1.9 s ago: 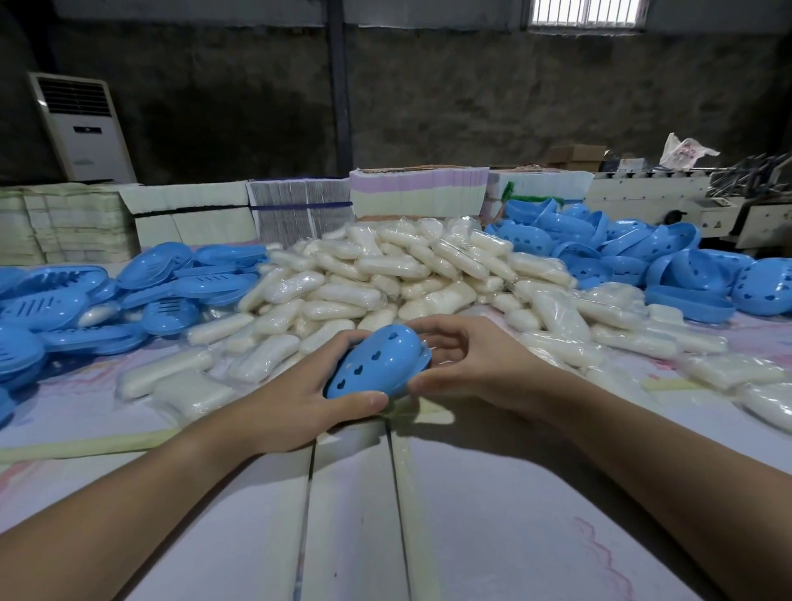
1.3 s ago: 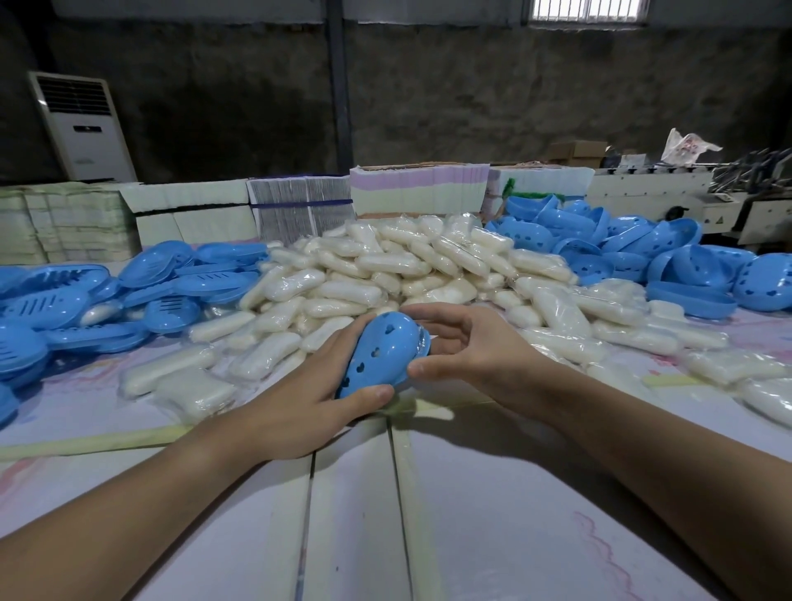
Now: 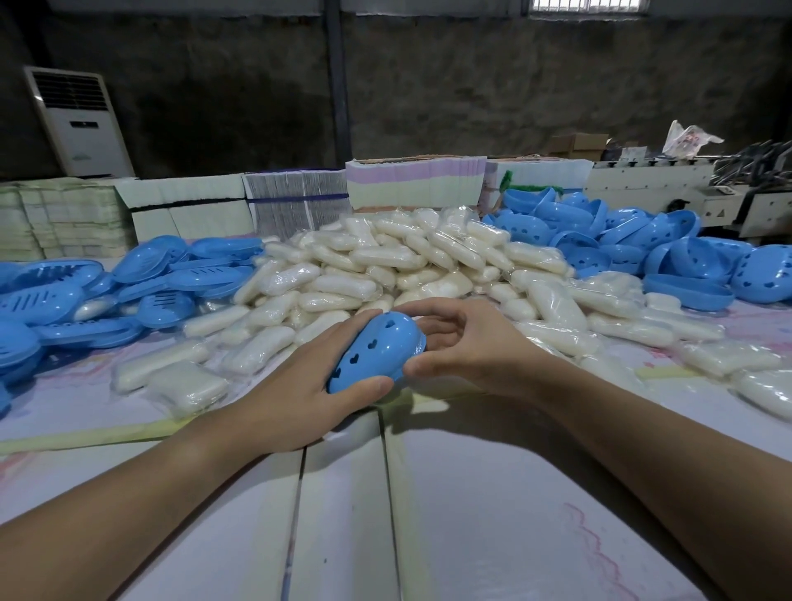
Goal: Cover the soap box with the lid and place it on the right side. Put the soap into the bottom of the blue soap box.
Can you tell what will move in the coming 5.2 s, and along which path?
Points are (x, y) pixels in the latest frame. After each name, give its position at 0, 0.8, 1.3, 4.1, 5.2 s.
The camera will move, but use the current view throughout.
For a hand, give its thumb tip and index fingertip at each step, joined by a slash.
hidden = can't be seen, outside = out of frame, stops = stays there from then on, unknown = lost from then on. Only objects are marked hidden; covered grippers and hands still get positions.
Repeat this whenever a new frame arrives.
blue soap box with heart holes: (377, 352) (379, 351) (383, 340) outside hidden
left hand: (389, 379)/(397, 312) (393, 387)/(379, 336) (373, 370)/(368, 337) (372, 378)/(376, 370) (175, 310)/(164, 304)
right hand: (404, 375)/(390, 317) (396, 380)/(389, 326) (402, 347)/(404, 313) (402, 300)/(409, 313) (343, 370)/(341, 383)

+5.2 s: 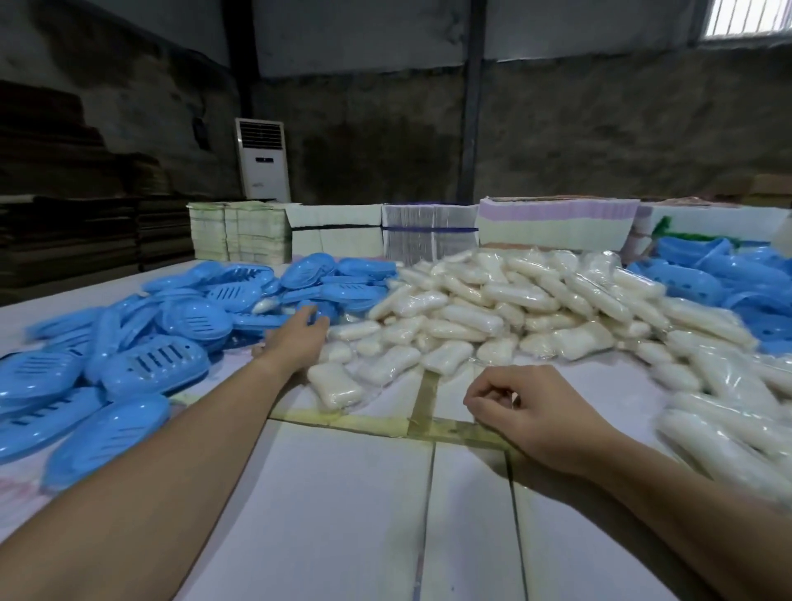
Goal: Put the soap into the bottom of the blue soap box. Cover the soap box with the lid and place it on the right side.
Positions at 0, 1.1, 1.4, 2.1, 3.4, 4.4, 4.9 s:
blue slotted soap box base: (317, 313) (484, 395) (554, 428) (558, 438) (545, 429) (583, 428) (607, 420)
wrapped white soap bar: (721, 451) (721, 451) (721, 451) (703, 457) (531, 411) (545, 417) (551, 416)
left hand: (323, 317)/(314, 310) (476, 410)/(517, 391) (456, 411)/(507, 425) (519, 443)/(519, 433) (523, 450)/(505, 393) (517, 453)/(517, 390) (516, 456)/(503, 388)
right hand: (472, 402)/(470, 415) (601, 340)/(592, 347) (622, 406)/(646, 393) (629, 459)/(610, 398) (541, 417)/(524, 372) (642, 321)/(634, 315) outside

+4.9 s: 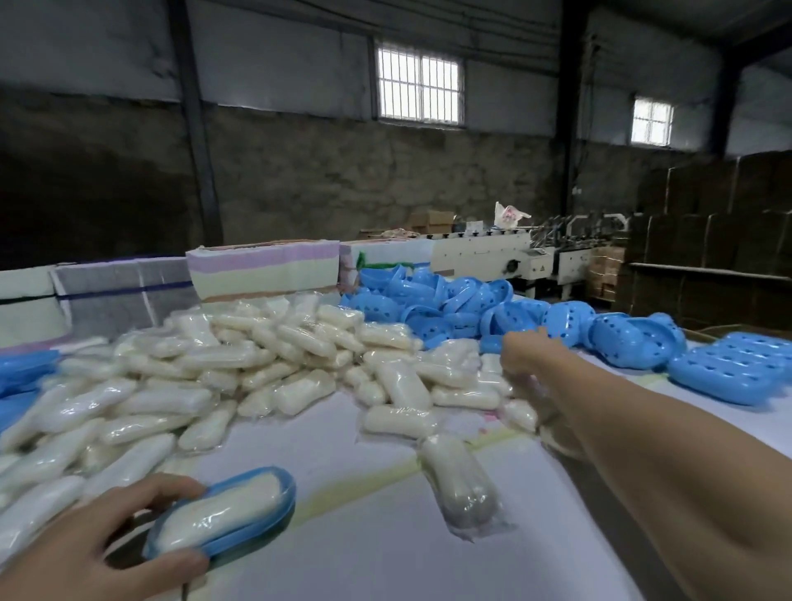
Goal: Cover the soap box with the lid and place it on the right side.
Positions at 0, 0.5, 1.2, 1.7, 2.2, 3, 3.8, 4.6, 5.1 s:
blue slotted soap box base: (223, 520) (228, 521) (222, 530) (223, 535) (214, 541) (212, 539) (205, 502) stops
blue lid with heart holes: (494, 343) (449, 327) (196, 490) (167, 519) (170, 529) (160, 531) (151, 500) (157, 492) (157, 494)
left hand: (191, 580)/(195, 483) (189, 588)/(199, 485) (201, 563)/(192, 466) (202, 549)/(194, 473) (200, 564)/(198, 464) (202, 564)/(198, 462) (166, 522)/(183, 472) (179, 536)/(181, 483) (175, 543)/(158, 499)
right hand: (519, 361)/(516, 362) (448, 339)/(438, 328) (250, 422)/(243, 438) (226, 509)/(219, 442) (221, 523)/(204, 461) (214, 525)/(195, 471) (246, 503)/(225, 455) (239, 494)/(229, 456) (229, 499)/(225, 447)

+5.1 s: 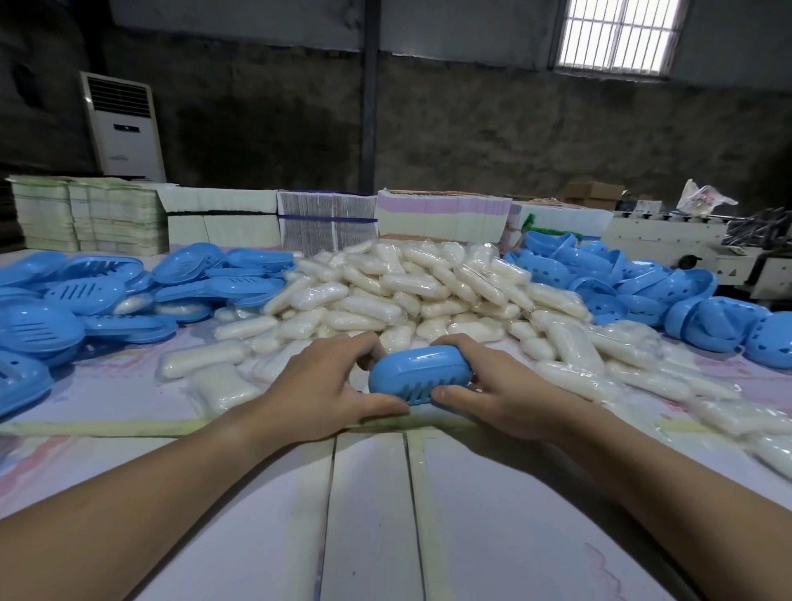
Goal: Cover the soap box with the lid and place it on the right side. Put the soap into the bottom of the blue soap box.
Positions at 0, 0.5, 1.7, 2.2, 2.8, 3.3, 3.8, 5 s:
blue slotted soap box base: (421, 387) (424, 385) hidden outside hidden hidden hidden hidden
blue lid with heart holes: (420, 362) (425, 359) hidden outside hidden hidden hidden hidden
blue slotted soap box base: (127, 326) (127, 326) (127, 326) (127, 326) (127, 326) (127, 326) (133, 320) (417, 402)
left hand: (407, 404)/(386, 372) (405, 397)/(400, 361) unknown

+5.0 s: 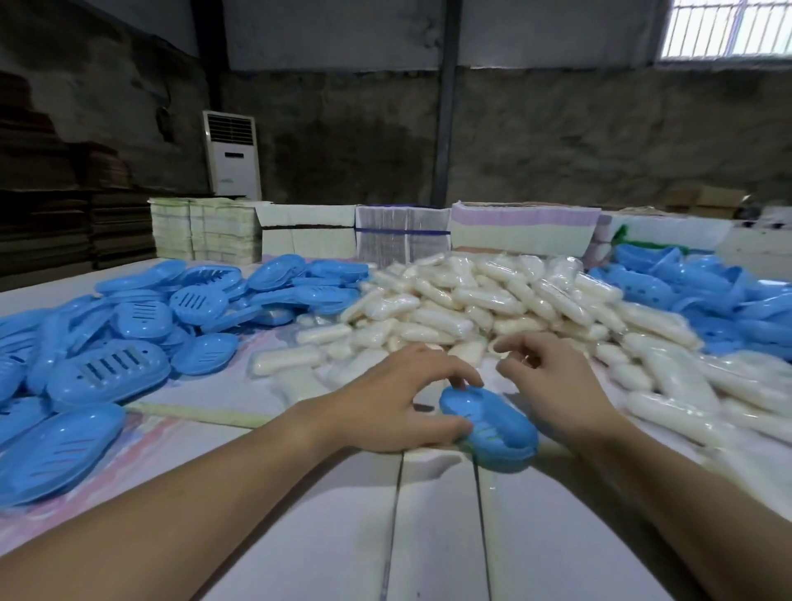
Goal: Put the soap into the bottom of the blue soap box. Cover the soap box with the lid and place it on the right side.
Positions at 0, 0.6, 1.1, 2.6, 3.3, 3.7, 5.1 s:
wrapped white soap bar: (467, 352) (420, 358) (431, 375) (486, 405) (480, 413) (477, 410) hidden
left hand: (470, 424)/(481, 387) (424, 373)/(410, 349) (423, 379)/(443, 348) (482, 425)/(476, 385) (472, 441)/(450, 404) (472, 440)/(450, 400) unknown
right hand: (503, 364)/(492, 354) (499, 402)/(462, 388) (500, 404)/(461, 396) (503, 381)/(490, 372) (526, 418)/(505, 395) (520, 418)/(505, 397) unknown

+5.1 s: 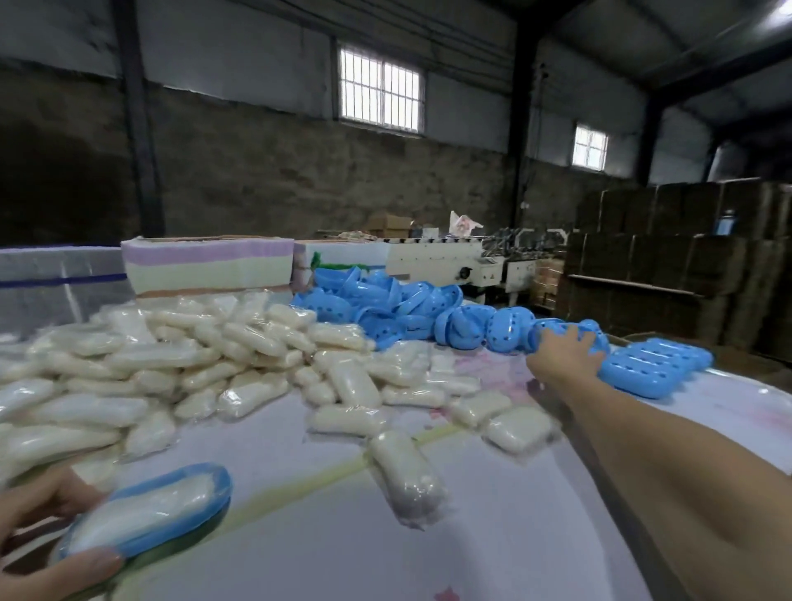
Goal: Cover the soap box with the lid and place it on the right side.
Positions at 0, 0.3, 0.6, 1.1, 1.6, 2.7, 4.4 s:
blue slotted soap box base: hidden hidden hidden (158, 515) (141, 531) (133, 521) hidden
wrapped white soap bar: hidden hidden hidden (153, 506) (138, 514) hidden hidden
blue lid with heart holes: hidden hidden hidden (196, 379) (163, 449) (133, 491) hidden

